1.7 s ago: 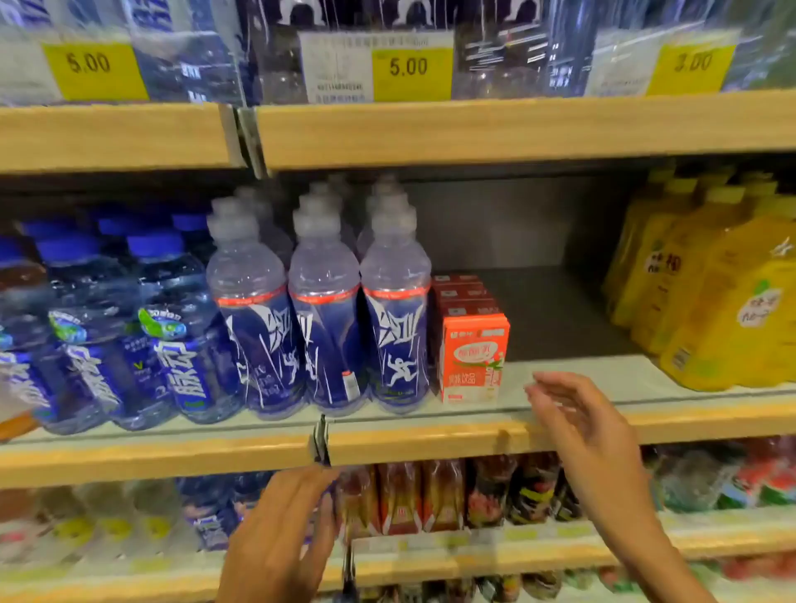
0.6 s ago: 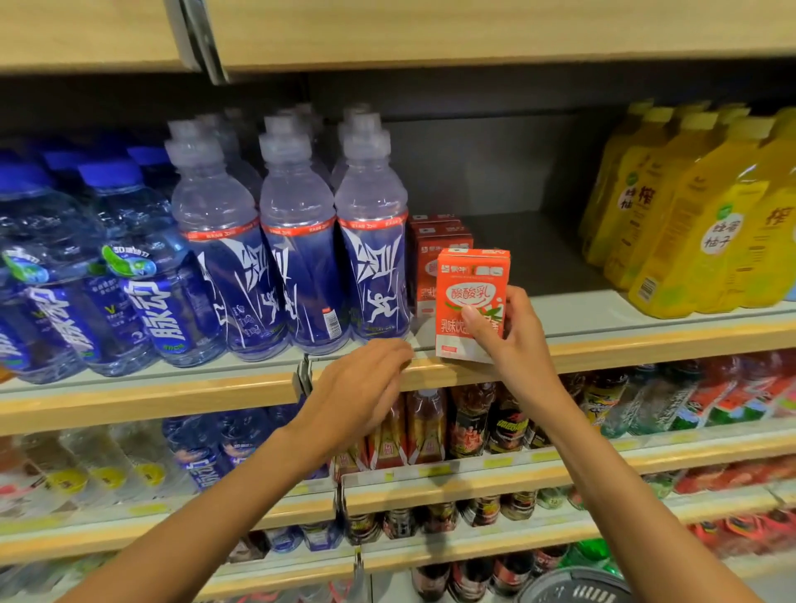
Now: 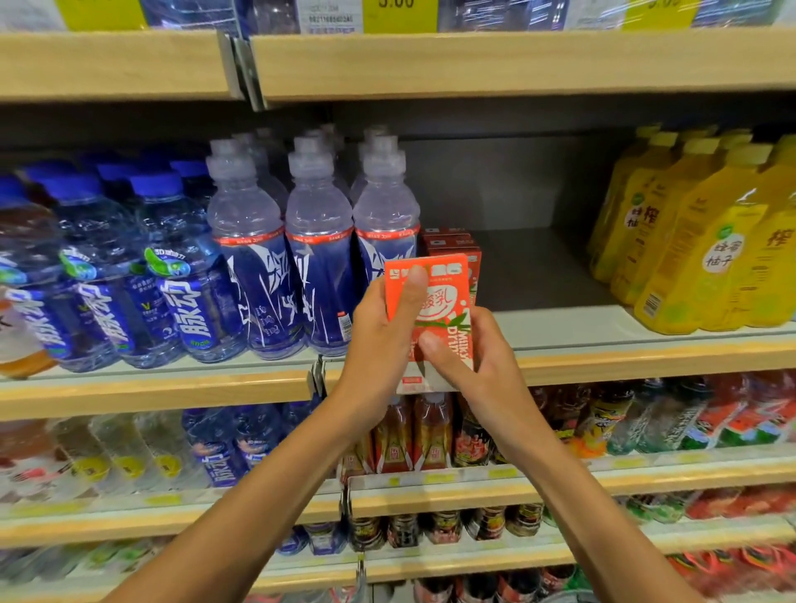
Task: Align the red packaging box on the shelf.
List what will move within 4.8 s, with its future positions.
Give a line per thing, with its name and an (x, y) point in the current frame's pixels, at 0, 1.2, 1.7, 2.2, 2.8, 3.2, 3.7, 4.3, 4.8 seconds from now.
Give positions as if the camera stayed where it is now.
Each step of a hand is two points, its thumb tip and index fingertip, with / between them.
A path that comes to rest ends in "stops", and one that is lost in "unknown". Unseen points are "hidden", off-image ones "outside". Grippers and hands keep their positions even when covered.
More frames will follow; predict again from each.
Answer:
red milk drink carton: (429, 318) (435, 311) (422, 305) (438, 291) (440, 301) (454, 285) (489, 301) (553, 276) (537, 272)
left hand: (422, 274)/(431, 270) (432, 258)/(443, 275) (444, 253)/(425, 246) (479, 274)/(428, 235) (457, 264)/(443, 246) (485, 263)/(455, 245) (501, 273)/(485, 241) (477, 376)/(477, 351) (477, 380)/(480, 352)
right hand: (424, 337)/(430, 303) (454, 315)/(416, 317) (427, 329)/(431, 299) (419, 320)/(442, 285) (431, 328)/(417, 296) (423, 325)/(466, 272) (488, 315)/(482, 294) (545, 284)/(556, 276) (535, 286)/(539, 278)

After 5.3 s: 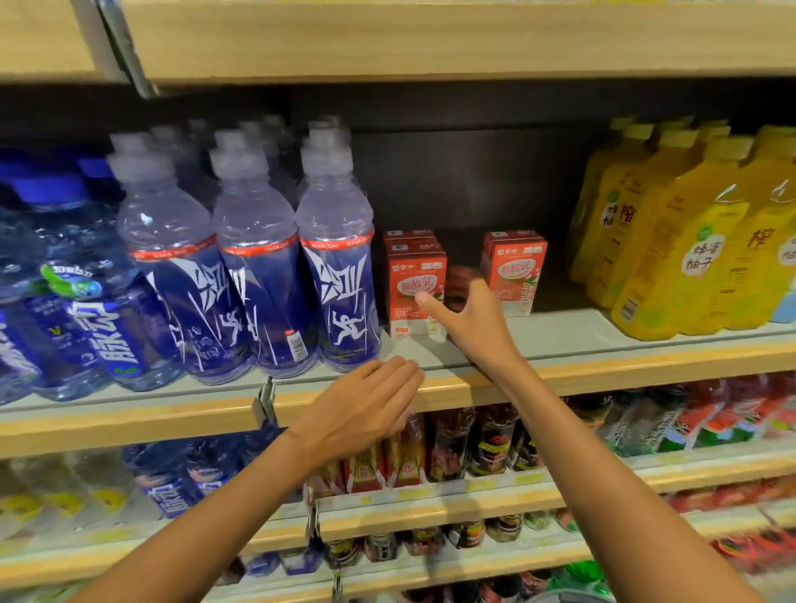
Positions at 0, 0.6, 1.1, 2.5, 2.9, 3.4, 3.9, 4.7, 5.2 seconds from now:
red milk drink carton: (417, 291) (408, 301) (470, 335) (384, 356) (379, 355) (388, 340) (387, 339) (425, 336) (487, 332)
left hand: (413, 396)/(419, 369) (414, 400)/(420, 370) (417, 303)/(408, 286) (419, 290)/(406, 269) (395, 273)/(395, 268) (409, 287)/(390, 268) (416, 283)/(400, 264) (439, 285)/(424, 267) (456, 307)/(444, 270)
right hand: (415, 294)/(437, 283) (398, 309)/(415, 286) (459, 310)/(456, 291) (376, 368)/(417, 325) (395, 357)/(407, 315) (386, 352)/(414, 317) (388, 362)/(405, 308) (396, 350)/(433, 295) (473, 337)/(476, 308)

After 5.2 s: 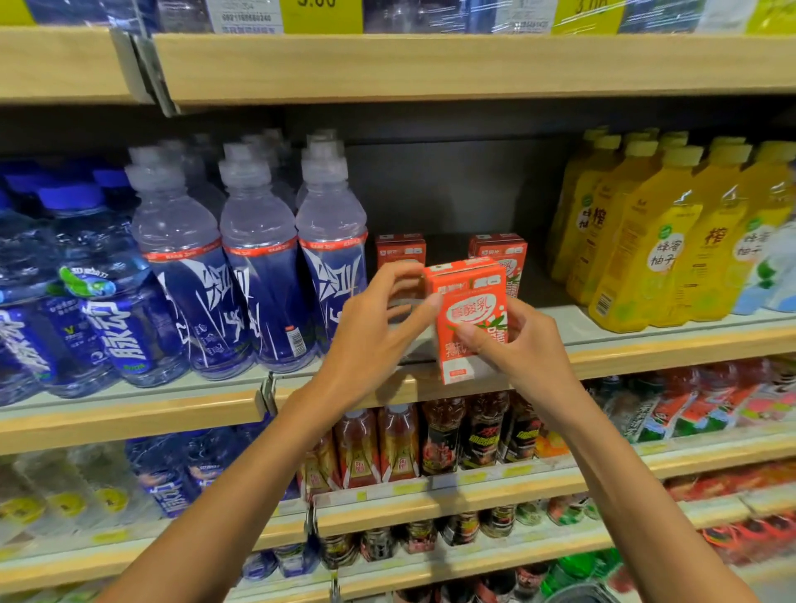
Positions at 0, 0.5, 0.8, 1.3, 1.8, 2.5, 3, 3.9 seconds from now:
red milk drink carton: (469, 320) (520, 302) (505, 292) stops
red milk drink carton: (400, 259) (400, 259) (400, 259) (400, 259) (398, 270) (412, 279) (367, 333) (331, 328)
left hand: (441, 298)/(430, 267) (433, 383)/(427, 359) (431, 383)/(428, 358) (412, 384)/(412, 359) (412, 386)/(413, 358) (414, 382)/(414, 362) (380, 277)/(385, 264) (380, 285)/(344, 271)
right hand: (457, 327)/(461, 302) (505, 307)/(518, 294) (493, 297)/(515, 278) (493, 298)/(508, 276) (392, 293)/(417, 268) (412, 283)/(428, 272) (386, 332)/(389, 301) (360, 340)/(374, 304)

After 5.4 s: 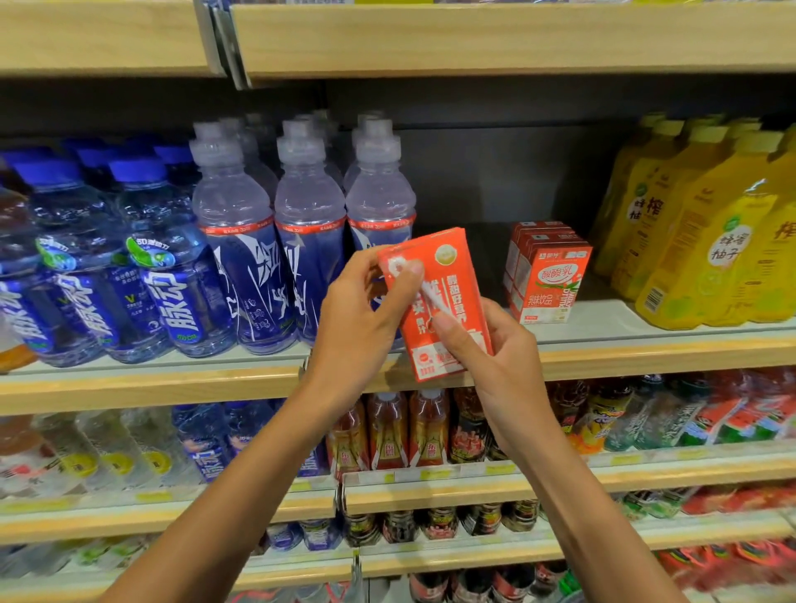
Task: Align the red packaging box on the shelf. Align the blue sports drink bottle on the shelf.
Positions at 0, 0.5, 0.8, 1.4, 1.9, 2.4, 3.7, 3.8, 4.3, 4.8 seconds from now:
red milk drink carton: (435, 305) (416, 307) (418, 321) (445, 303) (469, 321) (582, 310) (564, 297) stops
left hand: (419, 268)/(416, 255) (444, 279)/(390, 257) (444, 279)/(415, 251) (478, 280)/(447, 257) (476, 284)/(470, 266) (498, 363)/(493, 331) (482, 370)/(484, 343) (484, 370)/(483, 343) (462, 373)/(465, 352) (367, 379)/(371, 350)
right hand: (437, 321)/(435, 294) (398, 341)/(429, 297) (418, 346)/(407, 313) (415, 343)/(468, 291) (468, 336)/(466, 306) (570, 320)/(576, 305) (562, 299)/(580, 281) (560, 296)/(577, 279) (572, 302)/(599, 287) (369, 283)/(405, 262)

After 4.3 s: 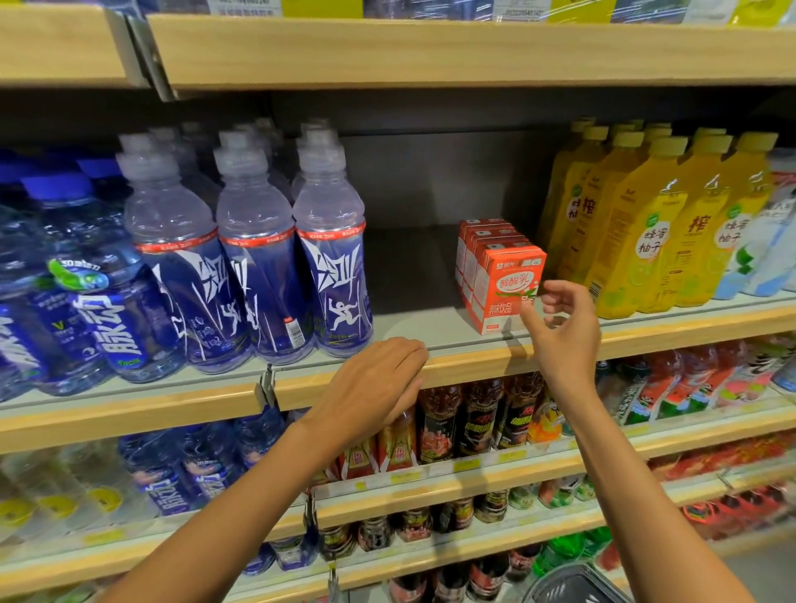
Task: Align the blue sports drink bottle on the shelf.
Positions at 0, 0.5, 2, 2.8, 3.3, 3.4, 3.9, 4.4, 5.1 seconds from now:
blue sports drink bottle with white cap: (332, 251) (331, 255) (310, 351) (348, 321) (343, 323) (341, 328) (376, 324) (431, 246) (423, 245)
left hand: (422, 376)/(425, 355) (328, 389)/(332, 359) (335, 266)/(354, 238) (378, 228)/(354, 225) (362, 246)/(365, 229) (341, 225)/(379, 218) (359, 227)/(413, 224) (374, 348)/(369, 326) (371, 379)/(360, 349)
right hand: (522, 300)/(545, 284) (324, 292)/(360, 270) (357, 384)/(327, 367) (323, 385)/(366, 352) (368, 405)/(344, 376) (376, 412)/(335, 390) (356, 407)/(350, 373) (390, 305)/(426, 272) (406, 313)/(445, 280)

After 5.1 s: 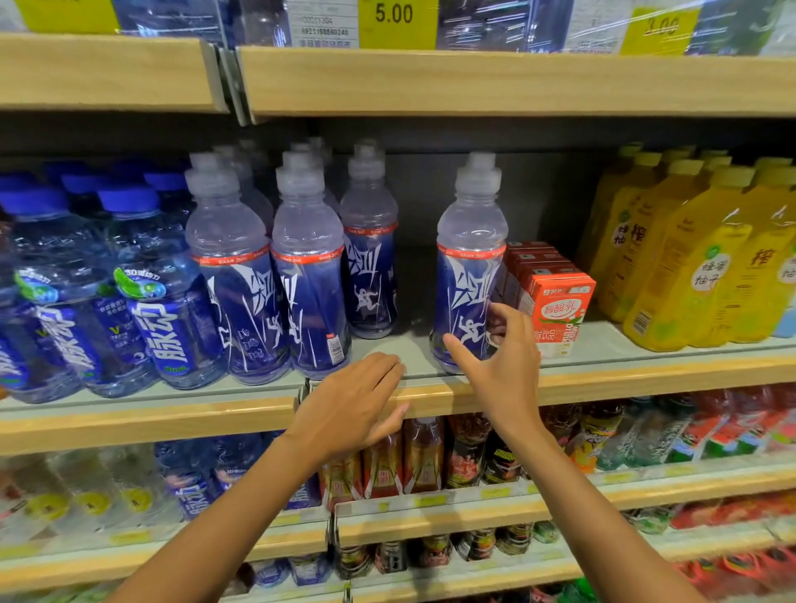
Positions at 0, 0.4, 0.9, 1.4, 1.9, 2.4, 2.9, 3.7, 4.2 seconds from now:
blue sports drink bottle with white cap: (469, 267) (467, 247) (470, 241) stops
blue sports drink bottle with white cap: (368, 245) (368, 245) (368, 245) (368, 243) (422, 242) (402, 337) (393, 342) (417, 322) (408, 328)
left hand: (408, 400)/(396, 368) (405, 400)/(395, 367) (396, 401)/(388, 367) (397, 402)/(390, 365) (380, 355)/(381, 339) (437, 260)/(407, 248) (395, 245)/(423, 234) (443, 249)/(403, 233) (418, 236)/(416, 238)
right hand: (445, 335)/(486, 303) (452, 307)/(475, 294) (436, 302)/(456, 285) (346, 292)/(377, 261) (389, 282)/(405, 271) (365, 394)/(389, 328) (399, 385)/(336, 390) (385, 389)/(415, 353) (413, 427)/(377, 377)

